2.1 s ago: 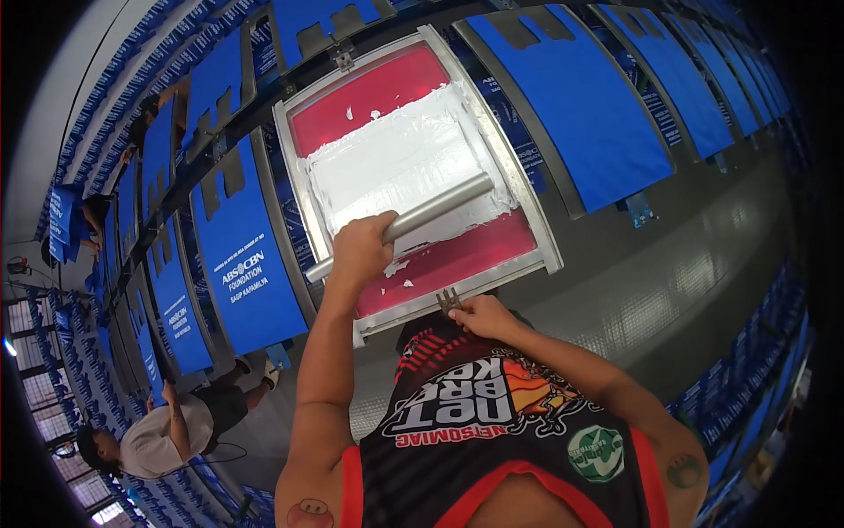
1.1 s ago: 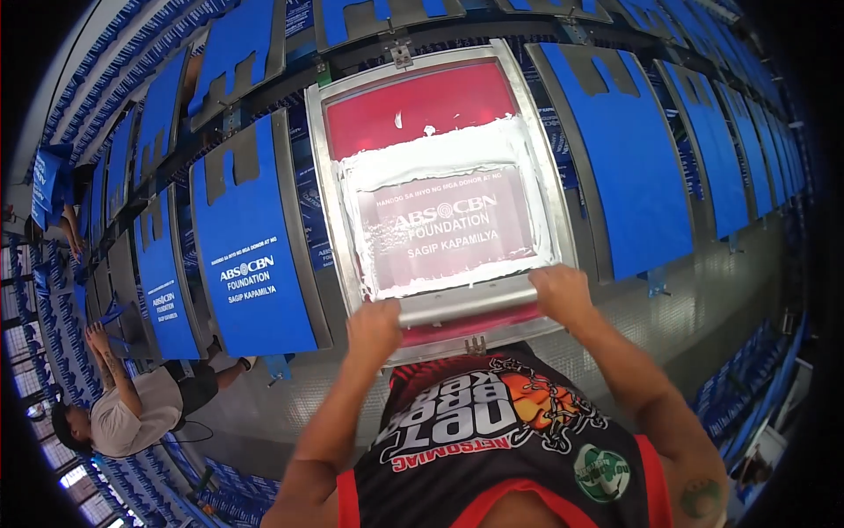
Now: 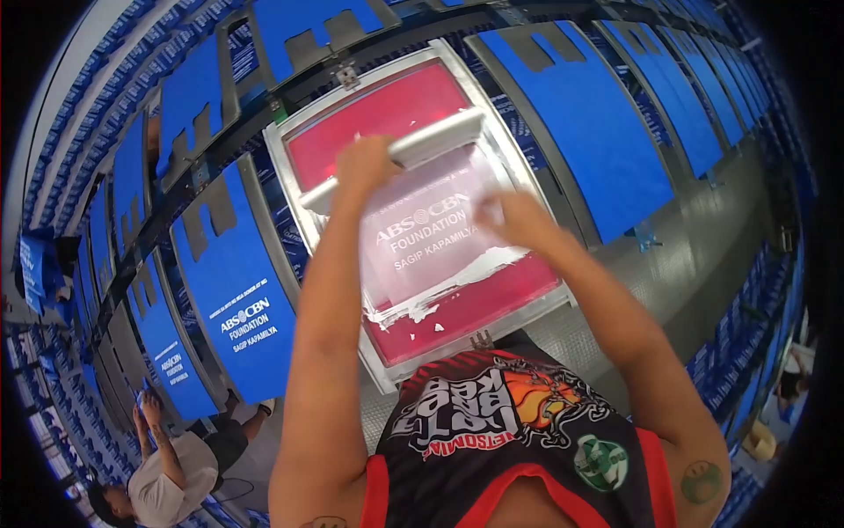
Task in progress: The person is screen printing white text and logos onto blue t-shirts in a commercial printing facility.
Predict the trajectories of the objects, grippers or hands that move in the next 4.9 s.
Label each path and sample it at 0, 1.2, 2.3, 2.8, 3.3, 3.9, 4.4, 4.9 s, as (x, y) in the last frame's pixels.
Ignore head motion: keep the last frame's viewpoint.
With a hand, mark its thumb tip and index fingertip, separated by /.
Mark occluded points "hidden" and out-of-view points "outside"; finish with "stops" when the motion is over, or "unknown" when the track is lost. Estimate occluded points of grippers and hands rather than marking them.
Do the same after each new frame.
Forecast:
aluminum printing screen with red mesh: (415, 215) (418, 208) (425, 206) (546, 157) (545, 146) (554, 149) (550, 152) (560, 149)
metal squeegee: (396, 156) (464, 301) (323, 246) (473, 167) (498, 156) (568, 128) (609, 175) (605, 193)
left hand: (395, 171)/(383, 149) (444, 309)/(452, 288) (311, 251)/(308, 250) (459, 168)/(447, 163) (498, 152)/(484, 152) (573, 153)/(549, 131) (606, 192)/(601, 172) (571, 223)/(568, 207)
right hand: (477, 226)/(485, 218) (477, 346)/(476, 350) (564, 234)/(557, 244) (661, 203)/(649, 211) (654, 175)/(646, 184) (619, 269)/(614, 274) (613, 272)/(609, 275) (638, 184)/(641, 173)

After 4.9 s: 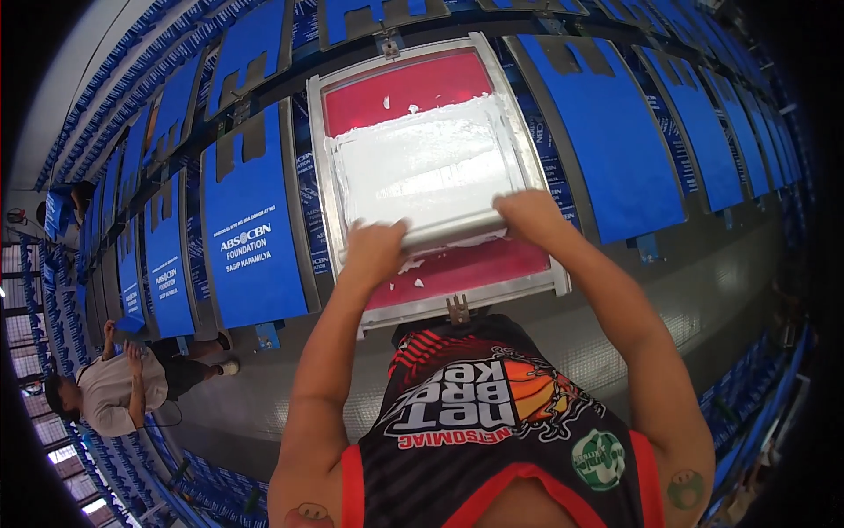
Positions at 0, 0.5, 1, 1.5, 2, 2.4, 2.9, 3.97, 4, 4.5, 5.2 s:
aluminum printing screen with red mesh: (429, 178) (429, 178) (429, 178) (429, 178) (426, 182) (427, 186) (425, 179) (429, 184) (425, 186) (537, 157) (554, 159)
metal squeegee: (446, 231) (426, 189) (436, 223) (410, 128) (402, 102) (395, 100) (446, 262) (338, 195) (334, 196) (480, 142) (515, 143)
left hand: (397, 258)/(396, 242) (361, 220)/(359, 207) (367, 241)/(366, 229) (362, 148)/(354, 134) (404, 120)/(397, 101) (398, 116)/(394, 96) (430, 255)/(439, 241) (325, 189)/(323, 190) (326, 190)/(325, 188) (481, 132)/(474, 134) (520, 138)/(505, 135)
right hand: (504, 225)/(507, 211) (501, 181)/(496, 178) (510, 203)/(504, 200) (483, 124)/(478, 109) (454, 319)/(452, 323) (458, 329)/(453, 333) (456, 317)/(453, 322) (556, 231)/(552, 241) (559, 231)/(555, 241) (657, 208)/(648, 221) (663, 203)/(665, 202)

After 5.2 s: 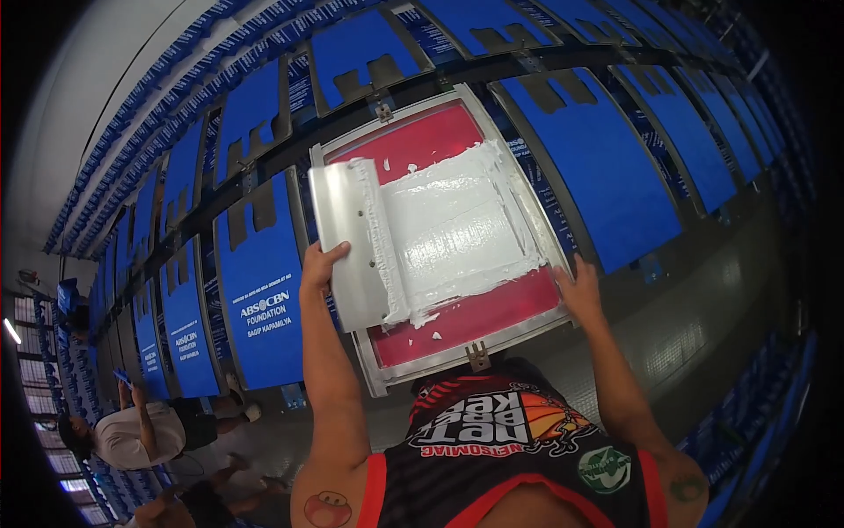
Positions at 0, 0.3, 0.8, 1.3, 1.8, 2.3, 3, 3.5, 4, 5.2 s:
metal squeegee: (353, 246) (408, 186) (433, 241) (427, 250) (437, 262) (431, 250) (447, 290) (417, 202) (419, 205) (408, 176)
left hand: (352, 243)/(347, 238) (404, 204)/(400, 186) (417, 248)/(423, 236) (413, 262)/(419, 247) (427, 272)/(432, 260) (424, 257)/(428, 245) (394, 320)/(387, 310) (369, 239)/(360, 226) (365, 244)/(365, 234) (413, 181)/(407, 163)
right hand: (562, 264)/(574, 258) (487, 368)/(491, 367) (483, 353)/(485, 358) (483, 345)/(486, 353) (512, 268)/(505, 239) (509, 222)/(510, 211) (511, 265)/(511, 256) (483, 186)/(482, 181) (490, 193)/(487, 186) (477, 362)/(476, 367)

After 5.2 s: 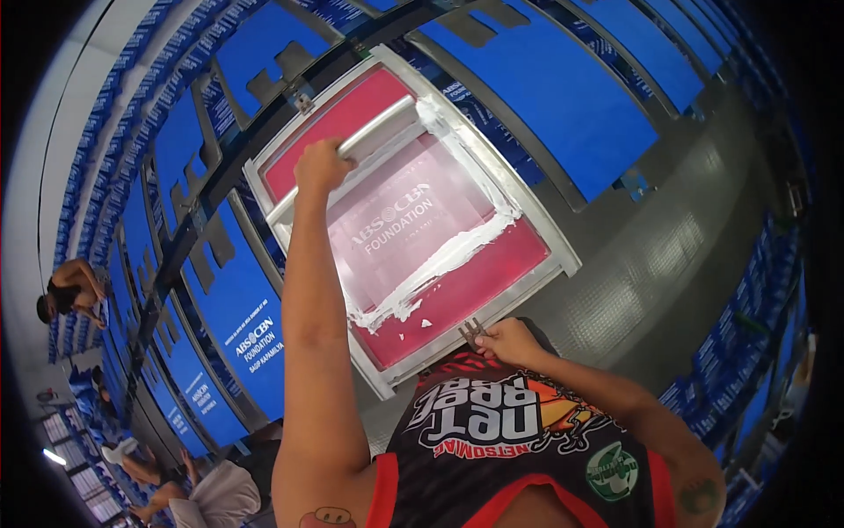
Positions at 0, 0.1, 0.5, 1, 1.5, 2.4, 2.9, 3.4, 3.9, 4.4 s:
aluminum printing screen with red mesh: (396, 218) (396, 217) (393, 218) (397, 220) (394, 220) (541, 120) (539, 110) (544, 103) (536, 109) (545, 97)
metal squeegee: (346, 158) (341, 154) (371, 205) (363, 195) (332, 232) (453, 147) (472, 132) (534, 74) (582, 94) (585, 137)
left hand: (352, 163)/(341, 143) (349, 161)/(338, 140) (378, 213)/(370, 192) (363, 204)/(359, 186) (329, 229)/(313, 222) (436, 138)/(431, 140) (461, 121)/(454, 127) (544, 94)/(515, 75) (588, 106)/(576, 86) (579, 158)/(568, 144)
right hand: (478, 342)/(479, 345) (478, 348)/(477, 351) (472, 338)/(471, 341) (475, 341)/(474, 345) (513, 284)/(521, 287) (650, 133)/(644, 153) (638, 111)/(634, 129) (631, 208)/(630, 218) (626, 208)/(624, 212) (625, 120)/(619, 106)

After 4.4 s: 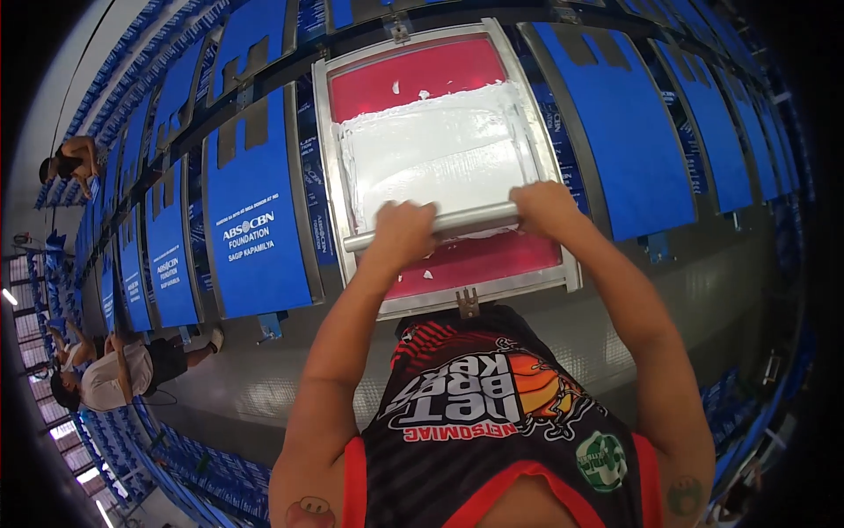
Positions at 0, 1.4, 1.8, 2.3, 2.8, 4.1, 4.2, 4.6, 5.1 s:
metal squeegee: (448, 224) (424, 115) (417, 100) (421, 114) (452, 230) (420, 80) (419, 95) (460, 256) (443, 165)
left hand: (428, 244)/(423, 224) (370, 144)/(360, 138) (410, 117)/(409, 90) (365, 146)/(352, 132) (380, 244)/(377, 240) (412, 99)/(408, 80) (411, 109)/(407, 89) (443, 251)/(453, 234) (429, 168)/(436, 155)
right hand: (525, 222)/(524, 203) (501, 114)/(497, 102) (502, 177)/(505, 146) (501, 104)/(491, 95) (527, 209)/(524, 205) (467, 324)/(463, 329) (465, 321)/(462, 325) (464, 311)/(462, 317) (467, 316)/(471, 323)

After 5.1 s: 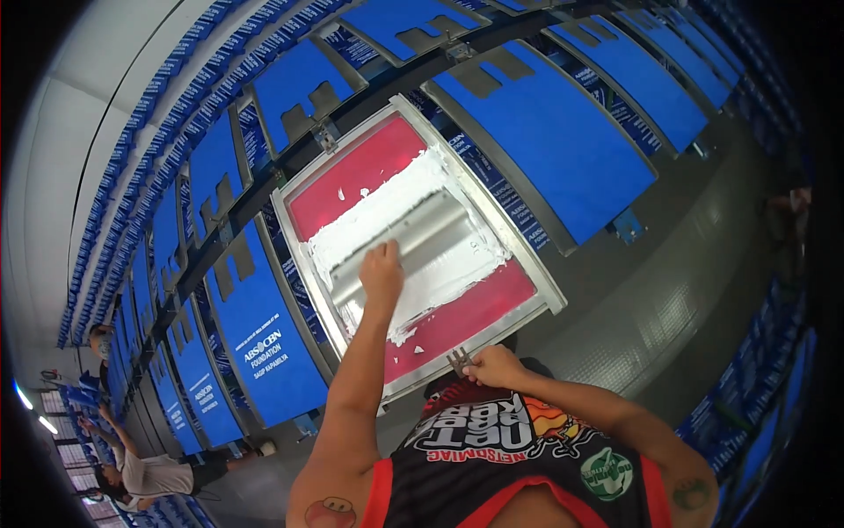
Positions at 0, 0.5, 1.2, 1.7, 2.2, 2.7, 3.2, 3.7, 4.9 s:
aluminum printing screen with red mesh: (402, 248) (403, 248) (526, 168) (538, 155) (542, 153) (544, 153) (565, 128) (565, 128) (544, 144)
metal squeegee: (398, 247) (320, 287) (446, 190) (467, 173) (519, 102) (577, 170) (579, 212) (559, 214) (499, 91)
left hand: (388, 254)/(389, 241) (309, 288)/(312, 288) (435, 186)/(430, 187) (461, 169)/(451, 175) (514, 120)/(507, 104) (565, 183)/(568, 167) (543, 246)/(532, 234) (505, 252)/(493, 244) (505, 104)/(493, 93)
right hand: (466, 370)/(474, 374) (529, 245)/(540, 249) (641, 171)/(635, 189) (635, 149)/(631, 165) (620, 259)/(616, 265) (618, 255)/(618, 261) (617, 188)/(615, 185) (588, 179)/(590, 180) (618, 225)/(622, 234)

